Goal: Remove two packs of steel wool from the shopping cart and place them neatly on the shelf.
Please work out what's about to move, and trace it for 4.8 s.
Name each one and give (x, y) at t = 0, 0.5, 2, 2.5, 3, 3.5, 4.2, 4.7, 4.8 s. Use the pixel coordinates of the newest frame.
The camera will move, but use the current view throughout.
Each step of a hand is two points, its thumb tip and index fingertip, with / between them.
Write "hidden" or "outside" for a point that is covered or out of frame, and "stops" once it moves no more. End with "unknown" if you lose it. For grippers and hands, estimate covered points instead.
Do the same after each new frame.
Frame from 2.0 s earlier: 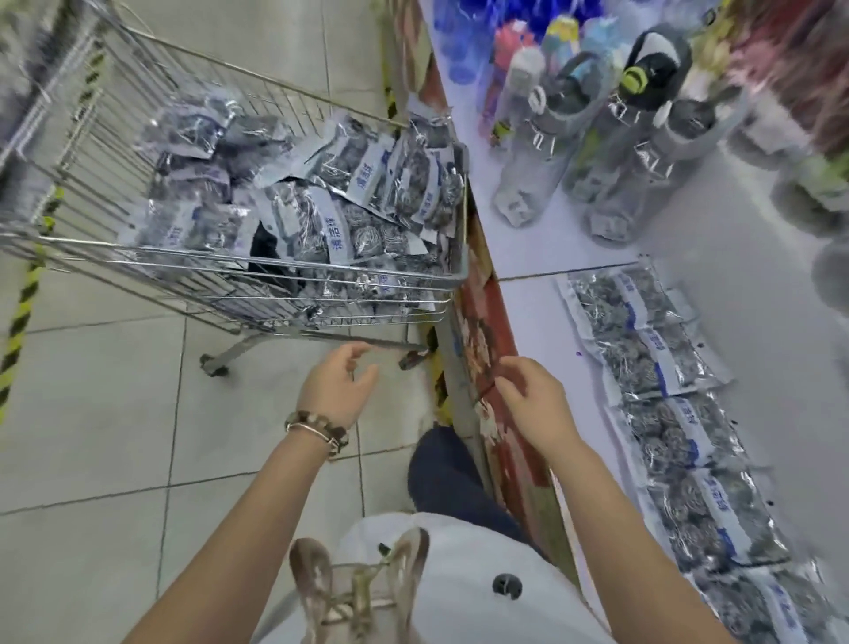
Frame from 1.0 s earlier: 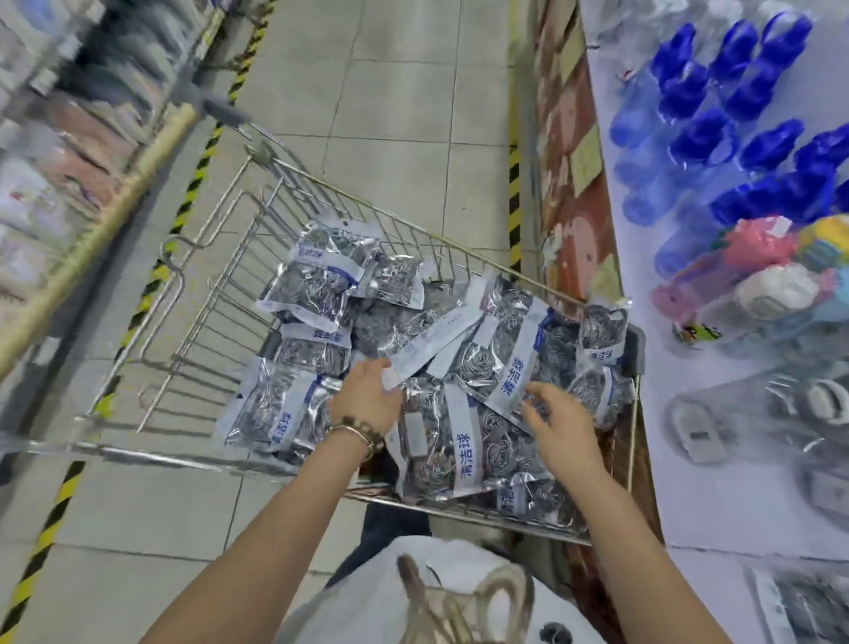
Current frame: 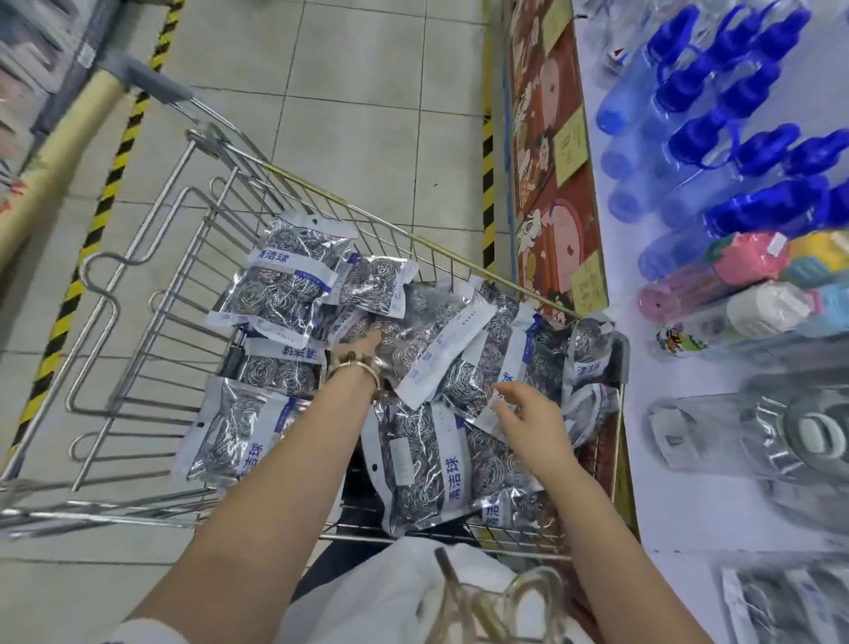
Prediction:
large steel wool pack: (424, 340) (428, 401) (441, 401) (458, 396) (567, 509) outside outside outside outside
small steel wool pack: (287, 279) (287, 279) (313, 303) (321, 319) (459, 389) outside outside outside outside
left hand: (381, 332)/(354, 348) (388, 391)/(356, 385) (325, 315)/(260, 298) (319, 338)/(282, 321) (442, 402)/(425, 356) outside/(635, 613) outside outside outside
right hand: (497, 397)/(493, 380) (525, 375)/(528, 383) (467, 395)/(482, 384) (479, 401)/(495, 387) (592, 539)/(621, 535) outside outside outside outside

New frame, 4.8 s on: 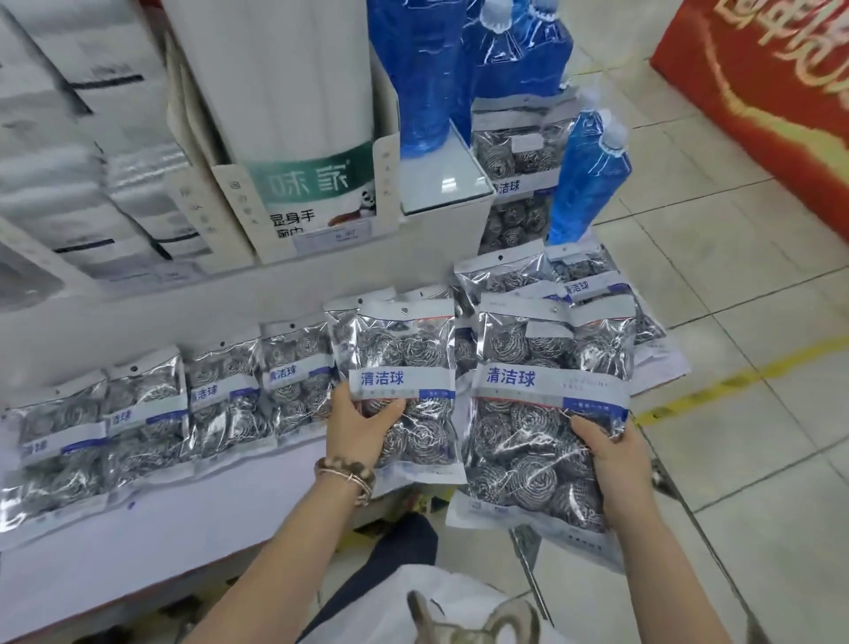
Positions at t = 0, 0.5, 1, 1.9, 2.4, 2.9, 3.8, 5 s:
large steel wool pack: (547, 418) (577, 340) (584, 298) (612, 282) (626, 282) (611, 285) (618, 273) (564, 413)
small steel wool pack: (406, 390) (433, 348) (438, 332) stops
left hand: (402, 398)/(371, 383) (442, 343)/(398, 341) (449, 329)/(410, 335) (486, 322)/(453, 301) (580, 335)/(553, 298) (577, 339)/(551, 297) (565, 327)/(543, 297) outside
right hand: (568, 416)/(579, 404) (592, 340)/(600, 329) (593, 299)/(597, 292) (625, 285)/(626, 275) (640, 283)/(639, 278) (609, 294)/(621, 272) (582, 310)/(587, 280) (305, 628)/(276, 600)

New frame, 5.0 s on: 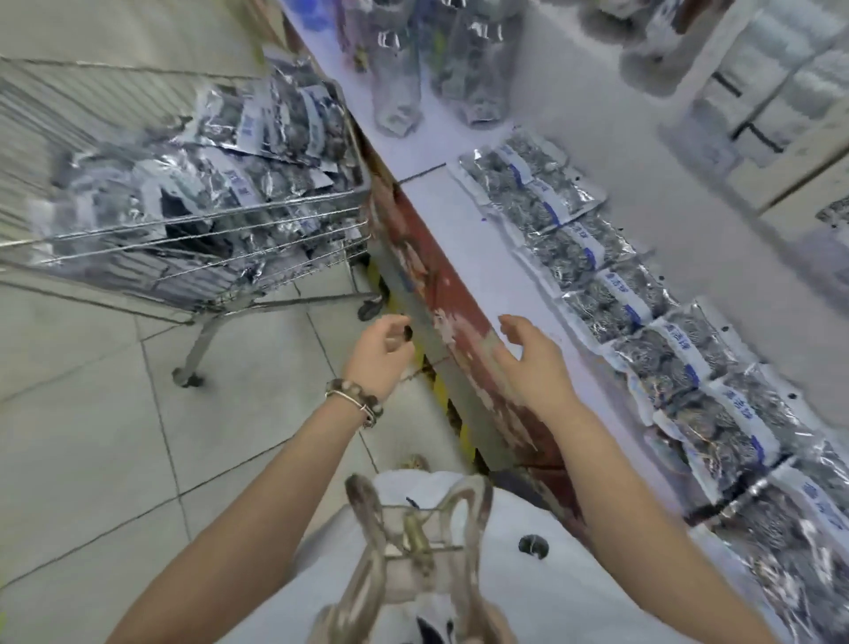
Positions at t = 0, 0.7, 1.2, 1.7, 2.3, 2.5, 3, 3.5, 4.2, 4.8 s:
large steel wool pack: (236, 122) (236, 122) (236, 122) (236, 122) (226, 106) (199, 91) (166, 103) (107, 153) (73, 166) (74, 135)
large steel wool pack: (219, 183) (219, 183) (219, 183) (219, 183) (219, 183) (219, 183) (219, 183) (224, 171) (213, 166) (160, 26)
left hand: (409, 341)/(409, 318) (272, 231)/(265, 221) (205, 156)/(196, 149) (152, 143)/(152, 138) (167, 140)/(170, 139) (195, 134)/(185, 124) (162, 108)/(177, 116) (87, 140)/(79, 143) (52, 156)/(43, 156) (52, 126)/(37, 114)
right hand: (491, 341)/(496, 317) (346, 208)/(342, 197) (281, 148)/(279, 143) (207, 122)/(215, 116) (222, 116)/(226, 102) (189, 92)/(192, 81) (139, 97)/(153, 90) (197, 155)/(200, 139) (215, 169)/(217, 147) (162, 6)/(201, 15)

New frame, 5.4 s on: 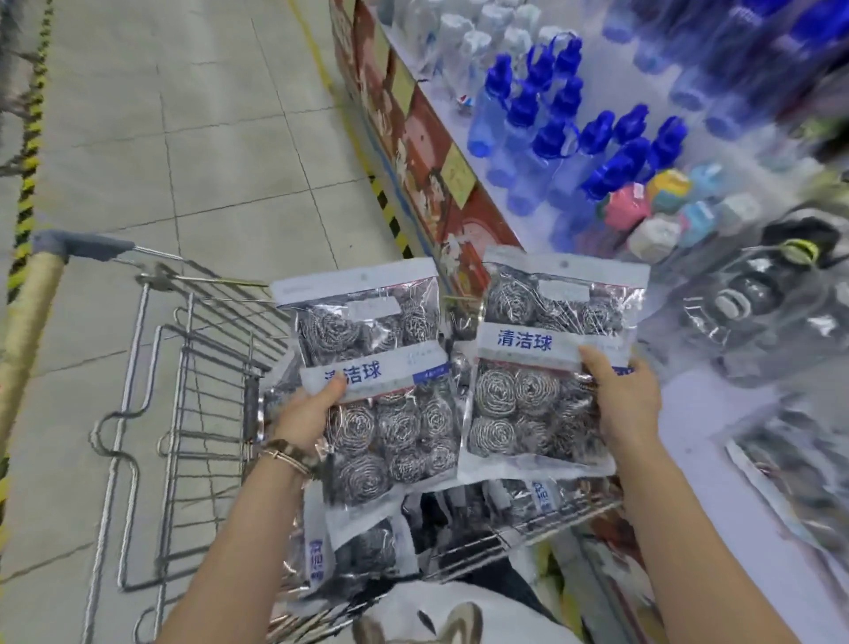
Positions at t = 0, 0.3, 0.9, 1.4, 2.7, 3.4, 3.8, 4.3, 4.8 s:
large steel wool pack: (375, 393) (459, 398) (701, 564) outside outside outside outside outside outside
large steel wool pack: (550, 365) (642, 452) outside outside outside outside outside outside outside
left hand: (346, 361)/(340, 381) (440, 362)/(439, 374) (721, 528)/(720, 535) outside outside outside outside outside outside
right hand: (584, 342)/(604, 354) (689, 443)/(714, 455) outside outside unknown

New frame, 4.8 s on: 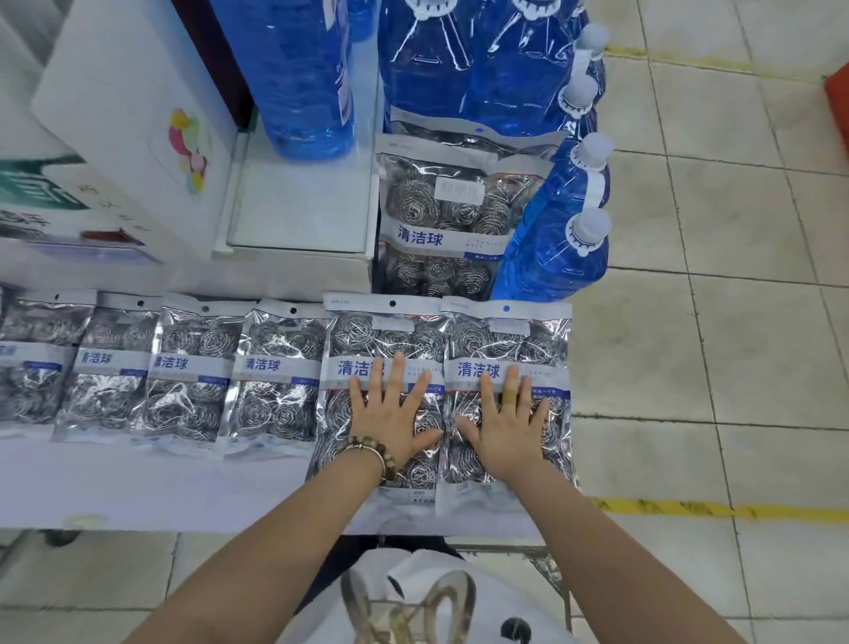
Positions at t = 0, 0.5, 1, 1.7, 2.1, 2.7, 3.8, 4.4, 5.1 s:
large steel wool pack: (381, 401) (170, 381) stops
left hand: (442, 424)/(423, 364) (429, 419)/(415, 377) (289, 487)/(277, 456) outside outside outside outside outside outside
right hand: (456, 409)/(487, 369) (478, 417)/(493, 375) (362, 447)/(355, 410) outside outside outside outside outside outside

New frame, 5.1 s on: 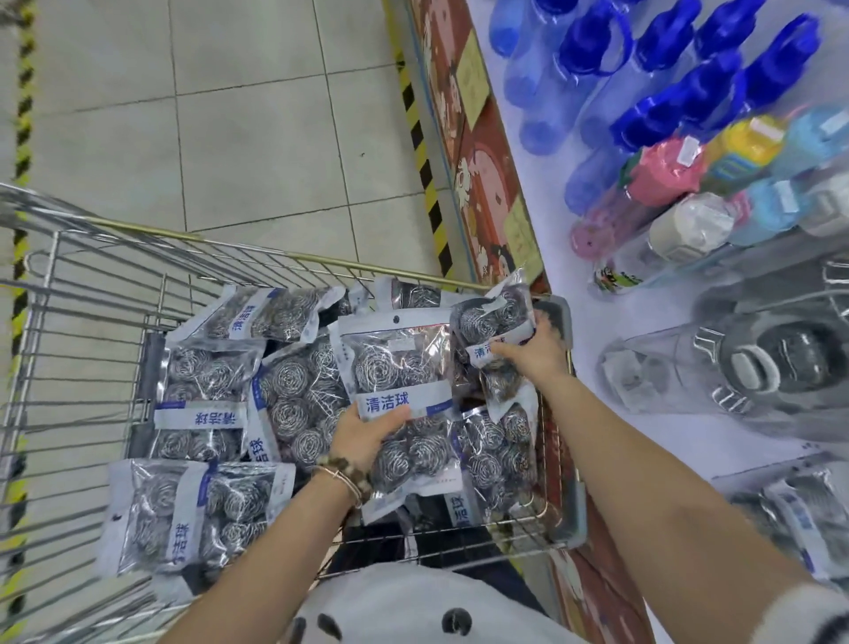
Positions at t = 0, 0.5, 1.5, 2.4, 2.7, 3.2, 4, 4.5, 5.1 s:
small steel wool pack: (401, 405) (379, 408) (564, 509) (806, 571) (793, 532) (811, 541) (803, 532) stops
small steel wool pack: (497, 343) (490, 374) outside outside outside outside outside stops
left hand: (422, 402)/(388, 401) (389, 403)/(371, 401) (571, 517)/(561, 498) outside/(807, 517) (833, 547)/(800, 487) (820, 587)/outside (821, 591)/outside (829, 598)/(846, 562) (609, 560)/(597, 512)
right hand: (488, 345)/(530, 319) (492, 367)/(517, 368) outside outside outside outside (821, 622)/outside outside (699, 589)/(692, 547)

